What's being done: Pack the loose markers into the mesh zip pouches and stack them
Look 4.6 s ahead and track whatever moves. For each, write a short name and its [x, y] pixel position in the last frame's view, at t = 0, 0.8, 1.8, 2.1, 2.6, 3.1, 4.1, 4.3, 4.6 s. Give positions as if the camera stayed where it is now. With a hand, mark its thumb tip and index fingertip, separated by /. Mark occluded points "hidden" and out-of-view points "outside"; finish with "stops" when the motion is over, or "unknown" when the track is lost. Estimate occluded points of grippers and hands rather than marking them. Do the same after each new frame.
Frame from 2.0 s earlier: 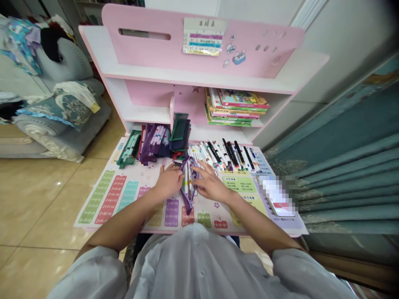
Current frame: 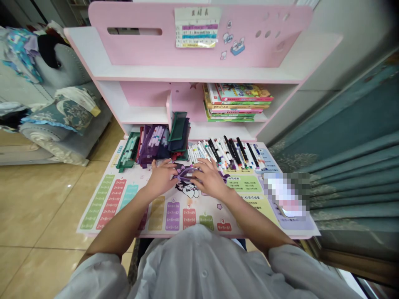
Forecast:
purple mesh pouch with markers: [189, 174] [199, 179] [199, 179] [198, 179] [197, 179] [196, 179] [193, 178] stops
left hand: [177, 179]/[178, 180] [183, 187]/[183, 188] [182, 184]/[182, 186] [181, 184]/[180, 186] [180, 183]/[178, 186] [178, 183]/[175, 186] [174, 181]/[173, 184] stops
right hand: [191, 180]/[192, 178] [188, 182]/[187, 185] [189, 179]/[189, 184] [190, 179]/[190, 183] [191, 178]/[191, 182] [193, 177]/[192, 181] stops

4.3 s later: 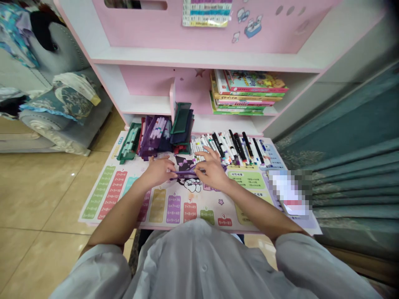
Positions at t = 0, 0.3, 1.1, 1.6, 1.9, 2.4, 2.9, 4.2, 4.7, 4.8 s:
left hand: [176, 175]/[175, 178] [175, 175]/[174, 178] [172, 172]/[172, 175] [172, 172]/[171, 174] [171, 172]/[170, 174] [170, 171]/[170, 174] [169, 171]/[169, 173] [165, 170]/[166, 173] stops
right hand: [197, 170]/[196, 174] [196, 168]/[196, 173] [200, 167]/[201, 173] [202, 166]/[203, 172] [204, 165]/[205, 171] [206, 165]/[206, 170] [208, 164]/[208, 169] [215, 161]/[215, 166] [219, 160]/[218, 164] [220, 159]/[219, 164]

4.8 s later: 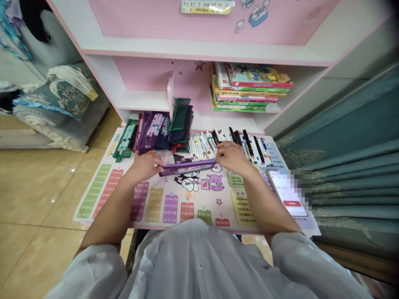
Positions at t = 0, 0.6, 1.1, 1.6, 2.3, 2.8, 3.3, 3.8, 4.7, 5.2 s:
purple mesh pouch with markers: [188, 168] [188, 166] [186, 168] [188, 169] [151, 135] [139, 134] [131, 133] stops
left hand: [161, 169]/[162, 171] [161, 169]/[161, 171] [160, 170]/[162, 171] [179, 172]/[178, 172] [137, 138]/[139, 140] unknown
right hand: [219, 158]/[218, 163] [221, 156]/[221, 161] [206, 163]/[206, 157] [200, 165]/[199, 170] [199, 157]/[199, 153] [189, 169]/[186, 168] [191, 168]/[187, 167] [191, 168]/[186, 167] [199, 177]/[195, 177] [199, 175]/[196, 175]

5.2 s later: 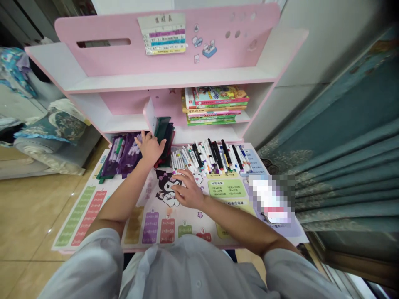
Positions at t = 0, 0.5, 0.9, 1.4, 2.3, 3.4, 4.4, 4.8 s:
empty green mesh pouch: [161, 130] [162, 130] [169, 145] [173, 170] [156, 191] [160, 188] stops
left hand: [164, 141]/[160, 141] [158, 143]/[161, 144] [151, 163]/[152, 167] [150, 195]/[151, 195] [160, 183]/[161, 188] [186, 185]/[181, 188] [181, 185]/[176, 191] [180, 185]/[176, 191]
right hand: [176, 190]/[172, 191] [177, 187]/[172, 187] [188, 170]/[182, 167] [190, 167]/[199, 172] [180, 187]/[180, 184] [184, 189]/[183, 189] stops

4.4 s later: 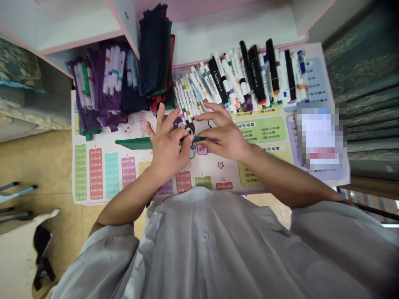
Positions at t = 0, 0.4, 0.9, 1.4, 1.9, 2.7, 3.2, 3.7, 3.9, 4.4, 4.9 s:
empty green mesh pouch: [162, 143] [161, 144] [163, 143] [164, 142] [166, 141] [169, 140] [172, 138] [174, 136] stops
left hand: [193, 135]/[187, 143] [193, 136]/[187, 144] [191, 134]/[184, 144] [190, 133]/[182, 143] [182, 134]/[178, 142] [181, 130]/[175, 140] [173, 131]/[171, 139] [170, 131]/[168, 139] [167, 130]/[166, 137] [167, 128]/[166, 135] [163, 127]/[160, 135]
right hand: [197, 142]/[197, 141] [197, 143]/[196, 142] [197, 142]/[199, 141] [198, 143]/[199, 139] [199, 142]/[201, 137] [203, 139]/[206, 136] [205, 135]/[207, 133] [206, 134]/[209, 132] [206, 134]/[208, 130] [207, 133]/[209, 131] [210, 132]/[213, 130]

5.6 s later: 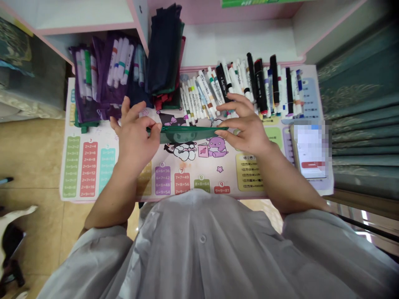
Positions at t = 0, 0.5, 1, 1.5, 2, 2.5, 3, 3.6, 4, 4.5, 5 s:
empty green mesh pouch: [181, 134] [181, 134] [182, 133] [183, 132] [183, 132] [183, 131] [182, 131] [181, 131] [175, 145] [167, 171] [182, 162]
left hand: [161, 127]/[159, 130] [159, 127]/[158, 129] [154, 126]/[154, 124] [146, 123]/[145, 126] [141, 123]/[139, 125] [135, 122]/[133, 121] [133, 120]/[131, 120] [134, 119]/[132, 123] [130, 116]/[133, 118] [177, 157]/[170, 162] [179, 144]/[177, 154]
right hand: [215, 134]/[220, 133] [215, 134]/[220, 133] [217, 133]/[221, 132] [218, 133]/[222, 131] [217, 132]/[222, 132] [217, 132]/[221, 131] [217, 133]/[221, 132] [216, 131]/[220, 131] [220, 131]/[218, 131] [197, 134]/[197, 132] [180, 135]/[187, 139]

